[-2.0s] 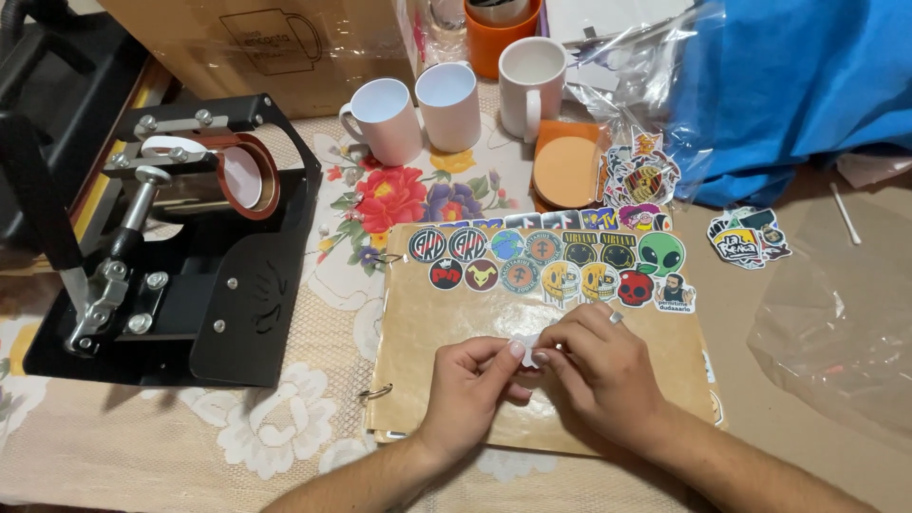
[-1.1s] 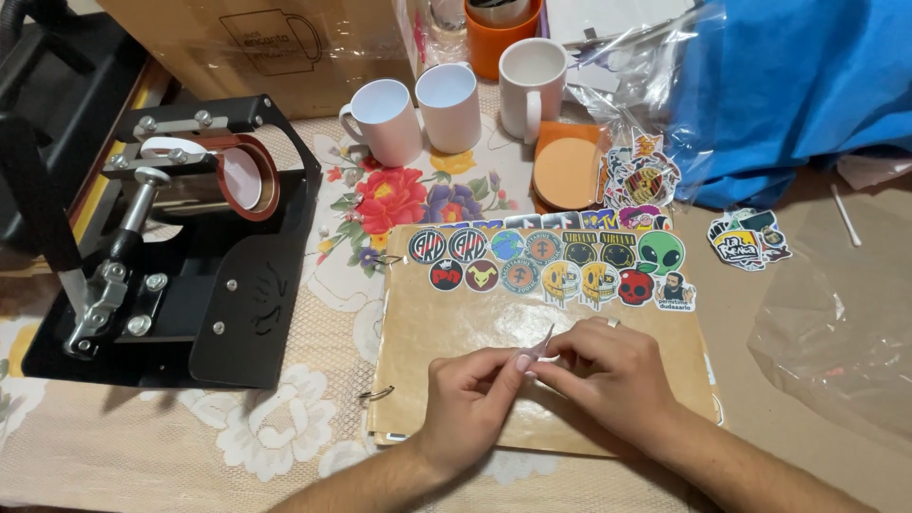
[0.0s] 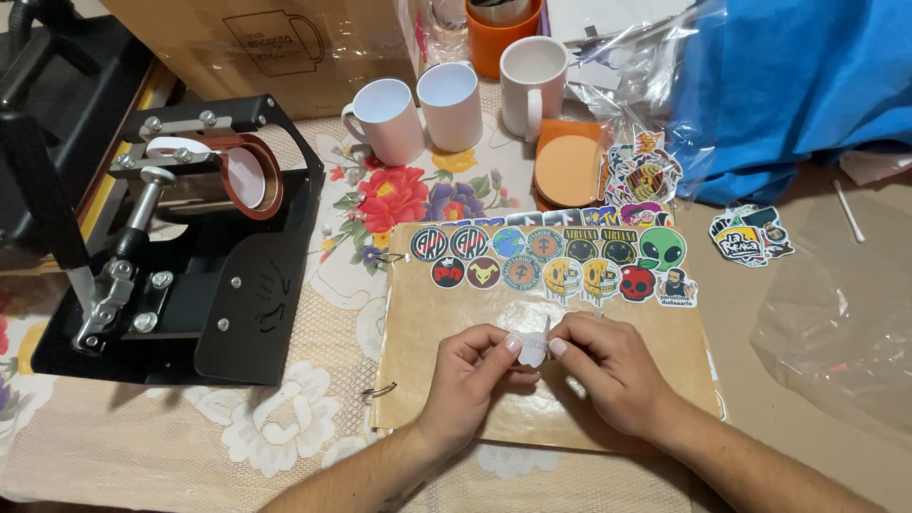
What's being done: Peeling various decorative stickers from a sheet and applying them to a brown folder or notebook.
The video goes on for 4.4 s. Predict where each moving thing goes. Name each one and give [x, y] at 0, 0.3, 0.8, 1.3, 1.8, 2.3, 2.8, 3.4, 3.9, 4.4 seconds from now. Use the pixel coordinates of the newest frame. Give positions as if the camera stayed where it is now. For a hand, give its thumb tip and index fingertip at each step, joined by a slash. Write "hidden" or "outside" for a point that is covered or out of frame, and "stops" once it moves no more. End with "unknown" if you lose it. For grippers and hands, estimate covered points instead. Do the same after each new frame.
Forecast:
yellow and purple cartoon sticker: [530, 348] [533, 336] [550, 363] [743, 237] [735, 237] [725, 235] stops
left hand: [517, 342]/[526, 350] [513, 337]/[521, 336] [546, 385]/[529, 368] [550, 379]/[529, 384] [543, 374]/[519, 396] [434, 278]/[440, 253] [453, 262]/[457, 256] [446, 258]/[455, 247] [448, 258]/[453, 247] [453, 262]/[448, 259]
right hand: [556, 344]/[558, 361] [587, 312]/[566, 335] [575, 345]/[587, 309] [763, 247]/[804, 206] [698, 208]/[689, 223] [515, 258]/[488, 242] [482, 272]/[471, 257] stops

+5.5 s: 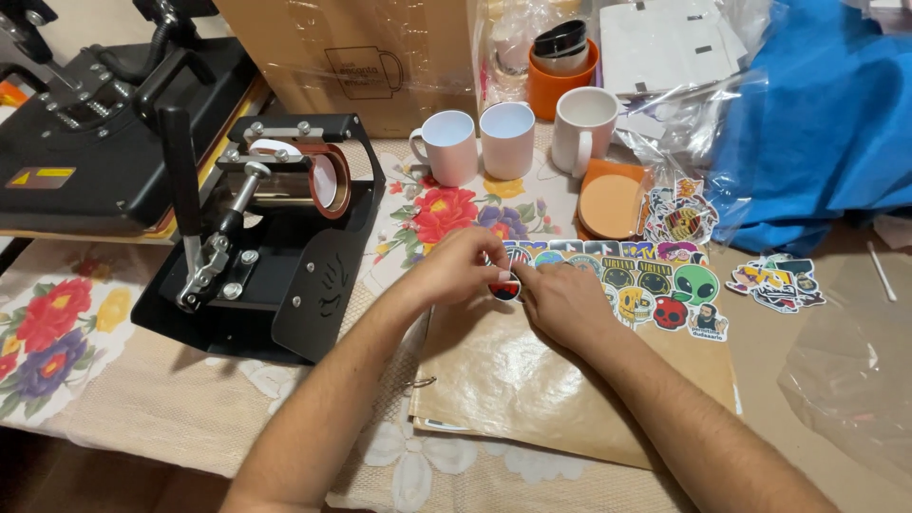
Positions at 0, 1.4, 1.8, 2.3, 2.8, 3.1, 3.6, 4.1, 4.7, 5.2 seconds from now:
round black and red sticker: [504, 285] [561, 322] [559, 327] [557, 331] [554, 332] [554, 331] [561, 333] [557, 329] [555, 337] [547, 328]
left hand: [502, 276]/[502, 271] [546, 327]/[563, 325] [552, 329]/[565, 327] [546, 329]/[554, 330] [544, 329]/[552, 326] [543, 327]/[552, 326] [563, 344]/[566, 331] [553, 334]/[568, 324] [555, 333]/[571, 338] [548, 324]/[560, 320]
right hand: [525, 289]/[519, 270] [576, 342]/[548, 328] [577, 338]/[555, 328] [576, 340]/[567, 341] [573, 339]/[569, 342] [573, 337]/[568, 338] [563, 346]/[571, 338] [563, 341]/[579, 347] [574, 344]/[588, 355] [611, 305]/[590, 316]

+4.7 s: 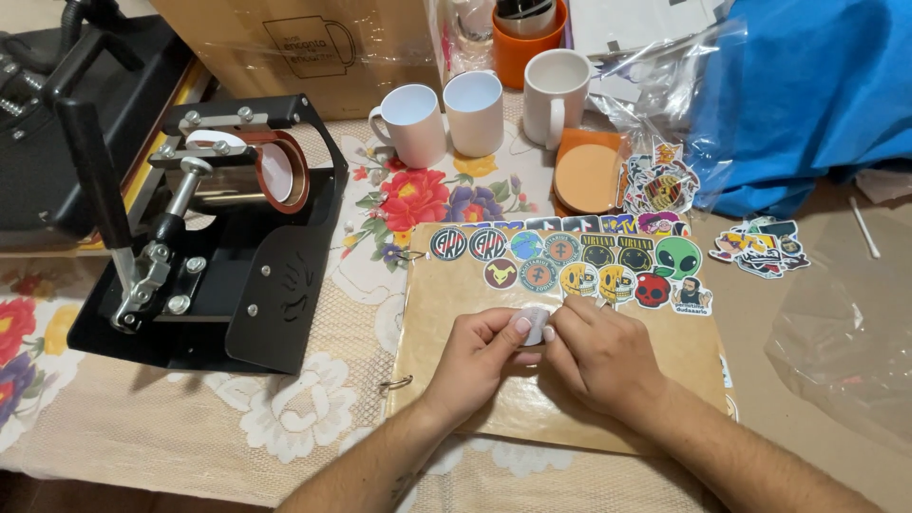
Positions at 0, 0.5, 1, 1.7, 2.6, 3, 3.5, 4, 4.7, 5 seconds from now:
round black and red sticker: [532, 325] [522, 316] [536, 313] [743, 238] stops
left hand: [531, 321]/[549, 324] [523, 312]/[536, 306] [521, 323]/[544, 313] [530, 327]/[537, 298] [526, 329]/[529, 317] [520, 319]/[525, 306] [369, 221]/[383, 214] [363, 205]/[362, 194] [353, 199]/[362, 186] [346, 201]/[361, 191]
right hand: [552, 330]/[567, 340] [588, 286]/[567, 298] [550, 319]/[579, 299] [767, 181]/[802, 220] [559, 303]/[512, 283] [614, 268]/[515, 272] [589, 283]/[520, 274] [560, 297]/[546, 289] [548, 311]/[533, 302] [546, 314]/[532, 304]

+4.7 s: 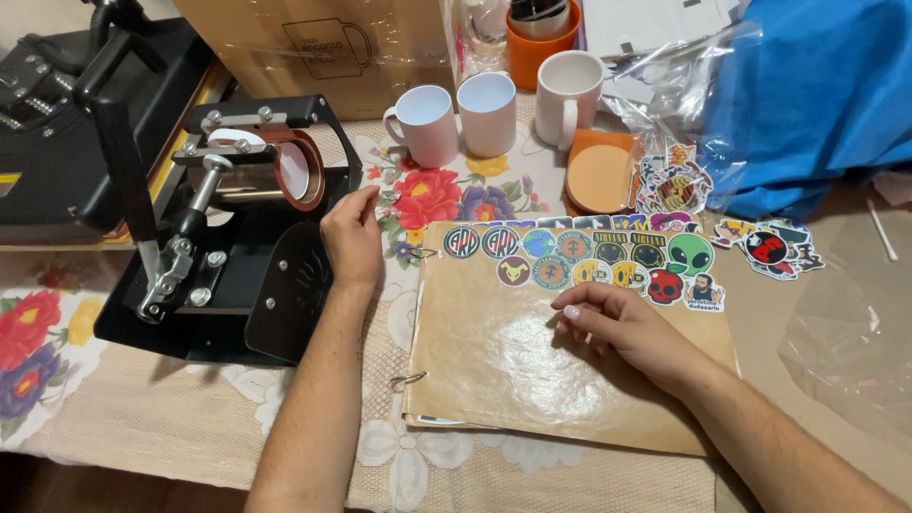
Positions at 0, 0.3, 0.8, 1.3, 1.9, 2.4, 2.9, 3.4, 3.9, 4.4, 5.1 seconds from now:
round maroon and yellow sticker: [513, 271] [513, 271] [513, 271] [512, 268] [513, 266] [517, 267] [525, 252] [557, 298] stops
left hand: [372, 200]/[380, 187] [364, 202]/[379, 192] [382, 207]/[389, 200] [388, 205]/[389, 197] [452, 235]/[454, 190] [512, 333]/[494, 210] [509, 271]/[510, 215] [555, 299]/[565, 289] [562, 316]/[567, 300] [556, 314]/[565, 320] [549, 305]/[563, 296]
right hand: [566, 314]/[551, 305] [565, 316]/[549, 307] [561, 284]/[540, 251] [520, 283]/[513, 247] [523, 280]/[516, 248] [525, 257]/[522, 255] [550, 253]/[552, 255] [569, 309]/[570, 310] [574, 306]/[573, 304] [565, 315]/[570, 313] [574, 317]/[578, 293]

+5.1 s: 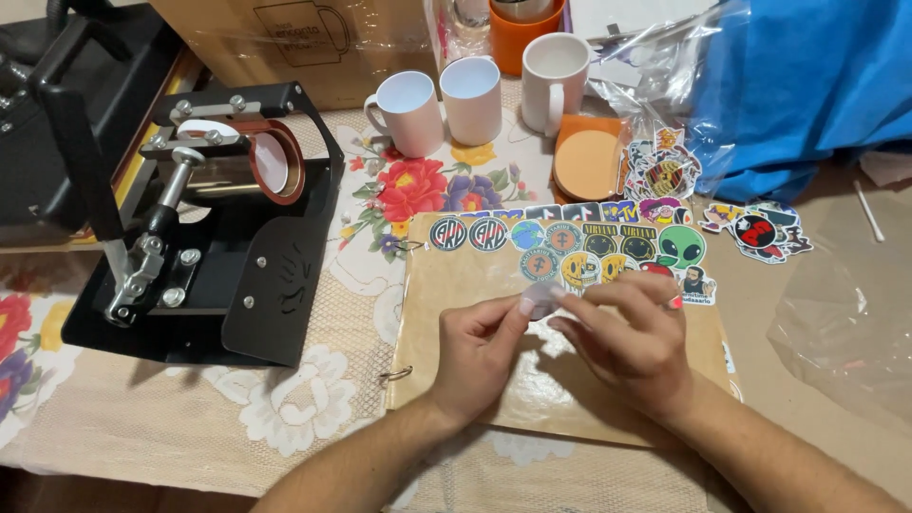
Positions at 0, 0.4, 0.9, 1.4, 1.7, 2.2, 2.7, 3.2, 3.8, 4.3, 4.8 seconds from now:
round maroon and yellow sticker: [542, 299] [546, 302] [541, 306] [535, 301] [558, 304] [758, 237] stops
round teal and orange sticker: [539, 265] [539, 265] [539, 265] [539, 265] [539, 265] [539, 265] [539, 265] [544, 266] [545, 263] [568, 270] [536, 304]
left hand: [530, 305]/[545, 295] [538, 315]/[550, 318] [531, 306]/[545, 314] [522, 299]/[539, 316] [541, 322]/[546, 306] [552, 334]/[556, 305] [531, 295]/[546, 281] [539, 265]/[544, 247] [544, 259]/[542, 251] [560, 263]/[567, 287] [529, 298]/[537, 287]
right hand: [556, 317]/[560, 292] [549, 312]/[554, 311] [564, 303]/[560, 309] [587, 291]/[581, 297] [599, 261]/[586, 264] [765, 236]/[803, 201] [633, 235]/[610, 222] [570, 275]/[561, 248] [573, 277]/[561, 248] [582, 252]/[577, 257] [548, 312]/[555, 314]

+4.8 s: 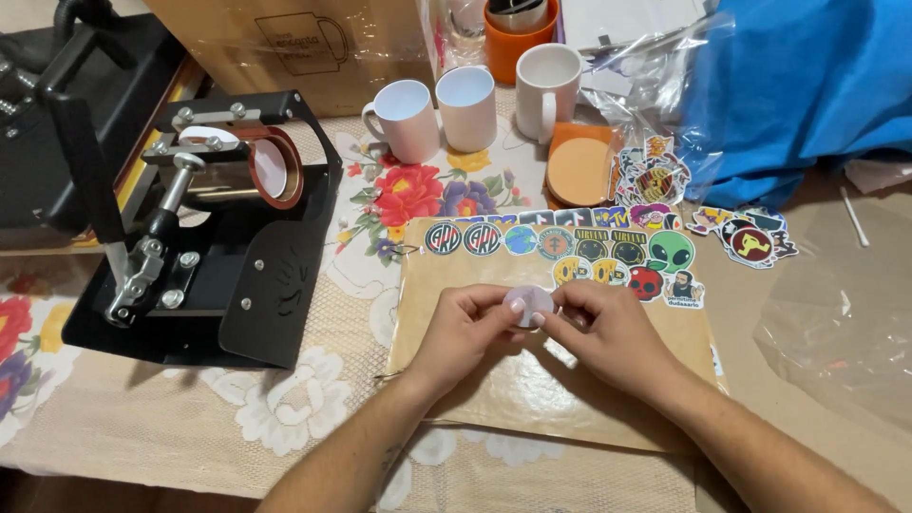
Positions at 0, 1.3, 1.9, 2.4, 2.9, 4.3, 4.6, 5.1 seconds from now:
round teal and orange sticker: [529, 306] [529, 301] [527, 311] [533, 307] [528, 318] [530, 318] [529, 315] [510, 304]
left hand: [521, 300]/[530, 291] [521, 321]/[540, 301] [525, 319]/[543, 318] [522, 318]/[534, 325] [521, 319]/[530, 331] [521, 330]/[530, 313] [524, 324]/[536, 307] [500, 302]/[517, 296]
right hand: [540, 315]/[547, 316] [532, 313]/[534, 309] [534, 316]/[541, 320] [533, 321]/[531, 314] [535, 320]/[533, 323] [537, 322]/[544, 325] [533, 331]/[539, 345] [576, 296]/[566, 317]

